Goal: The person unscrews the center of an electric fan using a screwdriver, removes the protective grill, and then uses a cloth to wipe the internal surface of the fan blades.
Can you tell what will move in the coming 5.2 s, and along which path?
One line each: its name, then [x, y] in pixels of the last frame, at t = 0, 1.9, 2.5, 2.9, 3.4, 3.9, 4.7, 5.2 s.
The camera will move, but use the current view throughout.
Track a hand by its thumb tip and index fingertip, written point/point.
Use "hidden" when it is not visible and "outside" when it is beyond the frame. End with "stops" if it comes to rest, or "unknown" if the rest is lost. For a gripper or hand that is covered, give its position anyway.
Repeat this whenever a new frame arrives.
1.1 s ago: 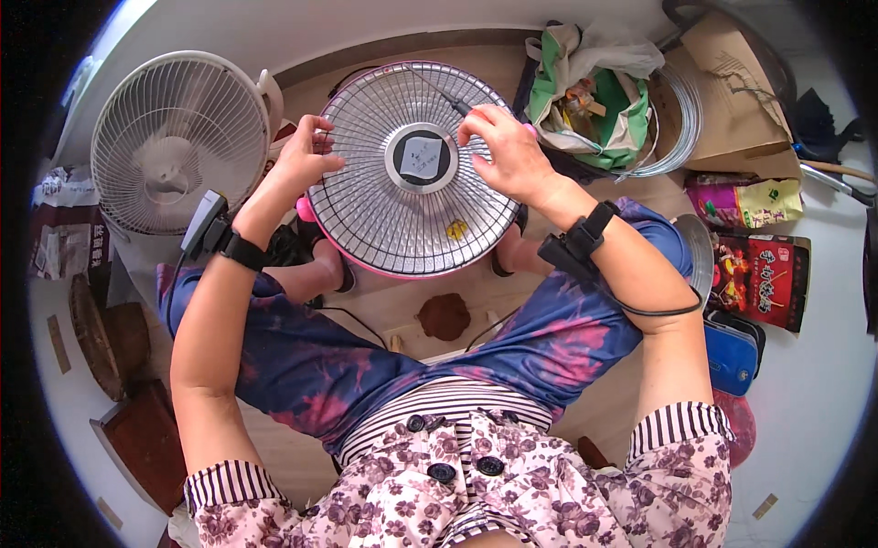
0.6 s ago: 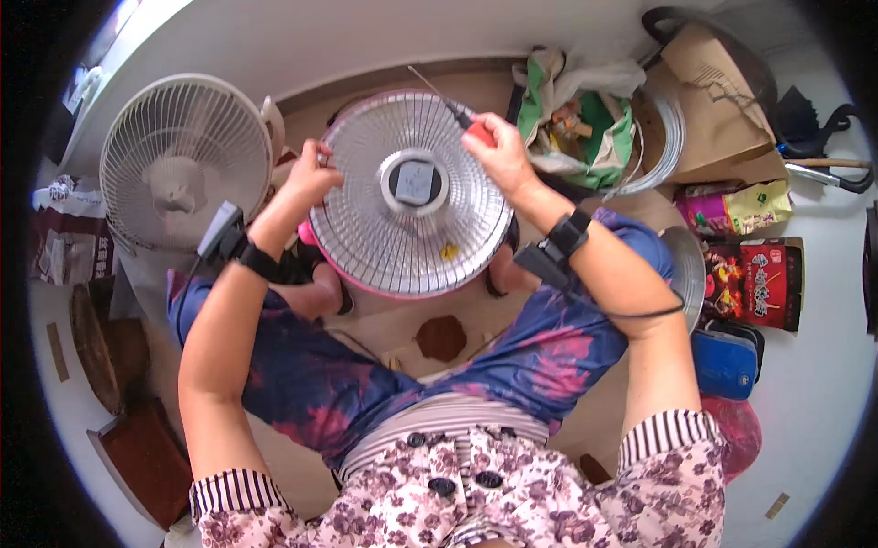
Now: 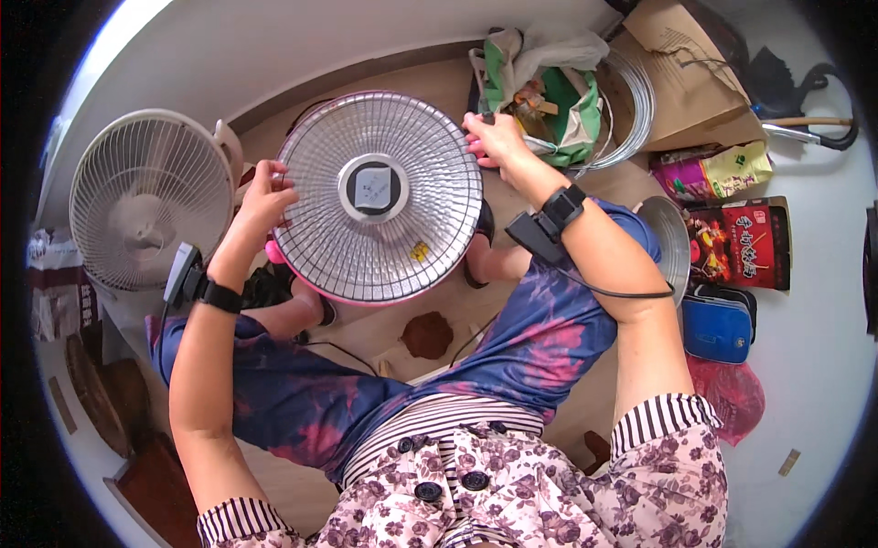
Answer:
black wire fan grill: [373, 189] [395, 25] [426, 48] [420, 41] [415, 42] [415, 29] [422, 32] [404, 57]
left hand: [296, 191]/[288, 169] outside [367, 215]/[330, 165] [370, 222]/[335, 171] [368, 223]/[335, 177] [314, 176]/[324, 165] [336, 139]/[342, 158] [334, 143]/[336, 167]
right hand: [463, 112]/[463, 125] [534, 20]/[515, 41] [571, 50]/[551, 66] [567, 45]/[546, 61] [559, 44]/[545, 62] [559, 33]/[544, 52] stops

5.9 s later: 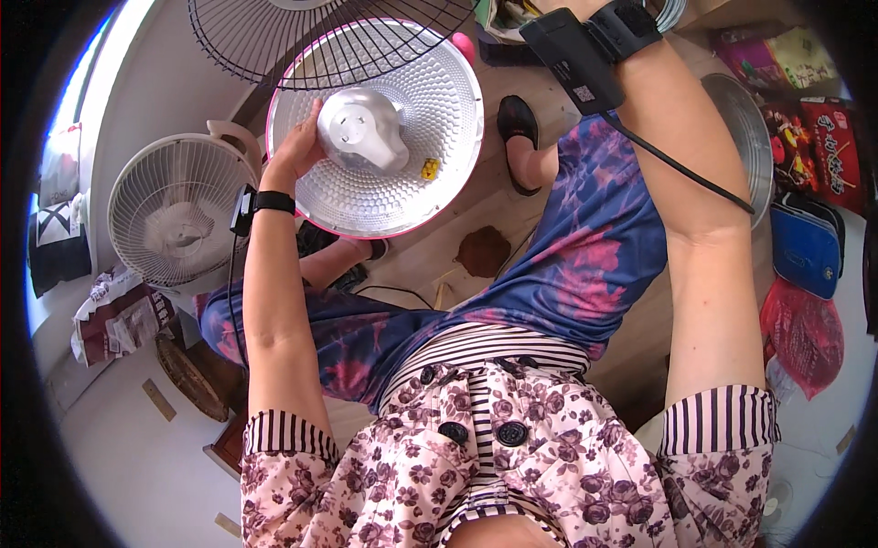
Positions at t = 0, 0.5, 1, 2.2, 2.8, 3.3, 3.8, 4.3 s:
black wire fan grill: [303, 3] [310, 1] [329, 35] outside outside outside outside outside
left hand: [316, 96]/[340, 110] [325, 118]/[338, 122] [336, 152]/[341, 162] [414, 164]/[396, 141] [388, 169]/[388, 167] [368, 165]/[372, 157] [427, 204]/[416, 199] [425, 208]/[422, 189]

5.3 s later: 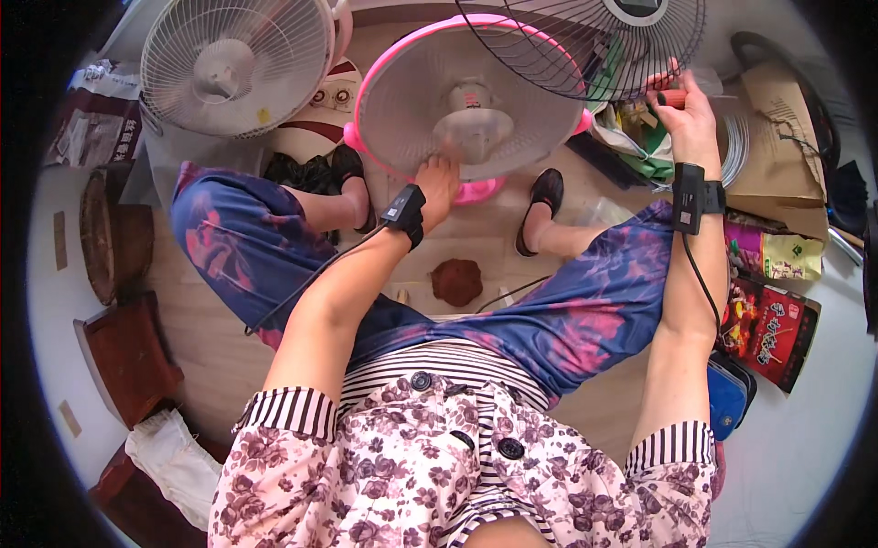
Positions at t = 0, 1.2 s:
left hand: [441, 186]/[447, 162] [447, 91]/[456, 82]

